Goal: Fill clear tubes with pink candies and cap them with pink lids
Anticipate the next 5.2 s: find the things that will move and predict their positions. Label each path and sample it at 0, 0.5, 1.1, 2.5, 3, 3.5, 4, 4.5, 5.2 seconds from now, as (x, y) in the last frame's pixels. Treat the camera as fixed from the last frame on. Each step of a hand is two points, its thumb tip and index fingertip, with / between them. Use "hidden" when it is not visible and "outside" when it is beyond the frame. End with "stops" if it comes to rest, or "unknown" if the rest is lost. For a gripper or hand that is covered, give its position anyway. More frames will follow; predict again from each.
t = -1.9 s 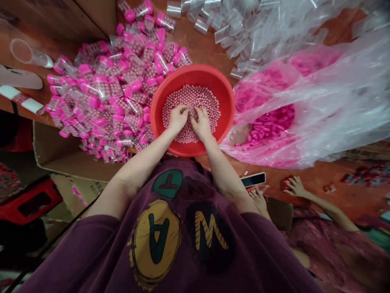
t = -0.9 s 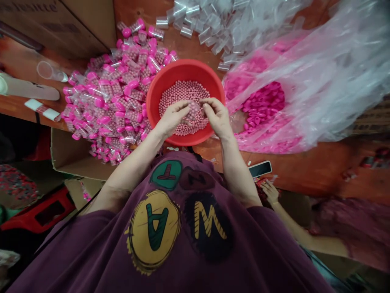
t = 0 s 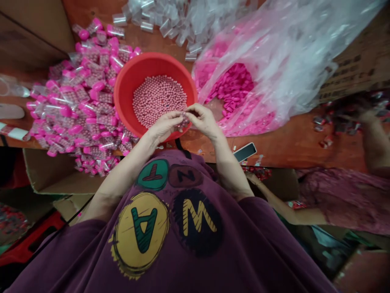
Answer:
red plastic basin of pink candies: (155, 98) (155, 98) (155, 98) (155, 98) (155, 98) (155, 98) (155, 98) (155, 98) (163, 100)
clear tube of pink candies: (183, 121) (168, 124) (192, 113) (183, 128) (178, 133) (167, 135) (162, 132) (163, 138) hidden
pink lid: hidden hidden (215, 104) (189, 127) (182, 129) (168, 130) (162, 127) hidden hidden
left hand: (186, 118)/(186, 115) (171, 117)/(173, 118) (196, 110)/(194, 108) (193, 132)/(190, 129) (182, 131)/(182, 129) (168, 135)/(168, 130) (164, 130)/(163, 129) (165, 133)/(165, 135) (133, 111)/(122, 102)
right hand: (183, 113)/(182, 114) (218, 95)/(215, 98) (213, 104)/(213, 105) (193, 131)/(192, 125) (188, 134)/(196, 126) (172, 132)/(170, 121) (162, 141)/(161, 122) (160, 144)/(162, 132) (160, 140)/(162, 133)

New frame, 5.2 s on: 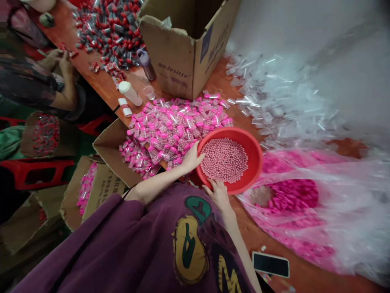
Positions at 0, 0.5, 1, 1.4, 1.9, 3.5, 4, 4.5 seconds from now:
bunch of empty clear tubes: hidden hidden hidden hidden hidden (247, 113) (255, 115) (256, 145)
left hand: (204, 152)/(200, 140) (197, 142)/(199, 142) (198, 135)/(200, 140) (165, 107)/(166, 101) (168, 100)/(166, 96) (247, 114)/(253, 102) (269, 103)/(264, 100) (270, 140)/(274, 137)
right hand: (203, 183)/(206, 178) (205, 183)/(206, 178) (206, 184)/(205, 177) (206, 184)/(207, 178) (203, 183)/(205, 178) (258, 113)/(252, 116) (267, 105)/(259, 107) (270, 142)/(268, 139)

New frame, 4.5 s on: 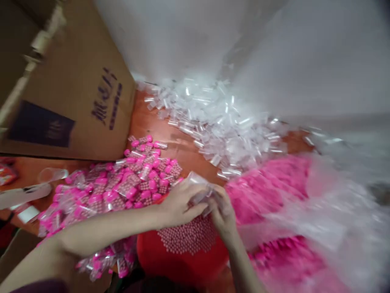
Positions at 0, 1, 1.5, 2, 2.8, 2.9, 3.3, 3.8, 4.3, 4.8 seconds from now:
bunch of empty clear tubes: (204, 192) (185, 223) (185, 223) hidden hidden hidden hidden hidden hidden hidden
bunch of empty clear tubes: hidden hidden (211, 127) (198, 254) (175, 273) (174, 279) outside (174, 280) (182, 265) (183, 262)
right hand: (212, 196)/(210, 188) (189, 132)/(188, 134) unknown

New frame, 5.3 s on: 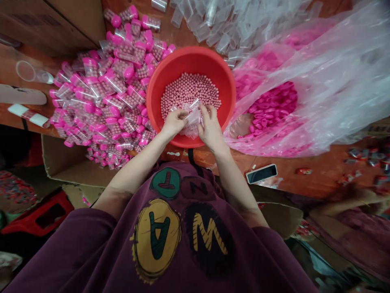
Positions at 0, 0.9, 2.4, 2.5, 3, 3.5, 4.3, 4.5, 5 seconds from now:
bunch of empty clear tubes: (191, 119) (186, 127) stops
clear tube of pink candies: hidden hidden (182, 114) (183, 115) (179, 118) (163, 119) (142, 122) (144, 123) (161, 116)
left hand: (189, 121)/(191, 115) (168, 109)/(163, 93) (186, 120)/(190, 110) (186, 122)/(190, 114) (183, 118)/(189, 110) (171, 113)/(169, 112) (142, 113)/(139, 111) (146, 112)/(143, 108) unknown
right hand: (195, 121)/(195, 104) (212, 94)/(206, 93) (185, 121)/(182, 114) (185, 124)/(184, 117) (194, 115)/(196, 116) (196, 107)/(204, 104) (195, 101)/(196, 92) (202, 96)/(197, 97) (169, 104)/(175, 93)

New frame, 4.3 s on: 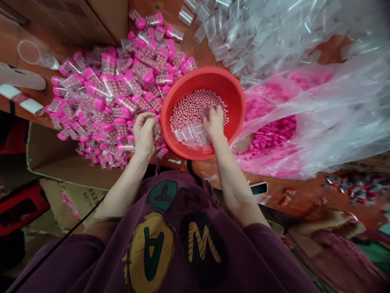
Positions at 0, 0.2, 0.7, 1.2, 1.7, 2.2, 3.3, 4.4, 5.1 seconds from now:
clear tube of pink candies: (155, 129) (156, 130) (174, 126) (192, 122) (192, 129) (173, 137) (189, 127) (192, 127) (202, 137)
right hand: (204, 113)/(206, 105) (212, 110)/(206, 110) (182, 113)/(189, 103) (194, 126)/(196, 109) (194, 133)/(198, 127) (209, 122)/(209, 116) (210, 120)/(207, 113) (190, 132)/(201, 108) (206, 139)/(206, 131)

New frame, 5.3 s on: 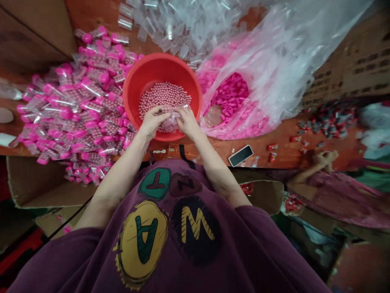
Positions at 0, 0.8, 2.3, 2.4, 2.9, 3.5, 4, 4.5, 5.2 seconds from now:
clear tube of pink candies: (171, 114) (195, 110) (177, 113) (176, 113) (176, 113) (177, 111) (177, 111) (179, 110) (180, 108)
left hand: (173, 114)/(170, 108) (203, 116)/(200, 112) (183, 126)/(182, 130) (183, 126)/(182, 130) (182, 126)/(181, 130) (185, 125)/(181, 124) (185, 128)/(181, 132) (185, 127)/(186, 127) (181, 125)/(181, 125)
right hand: (175, 114)/(173, 111) (213, 105)/(213, 107) (185, 119)/(181, 117) (184, 118)/(181, 117) (183, 123)/(178, 121) (184, 124)/(181, 120) (185, 128)/(182, 125) (176, 133)/(183, 116) (174, 131)/(176, 114)

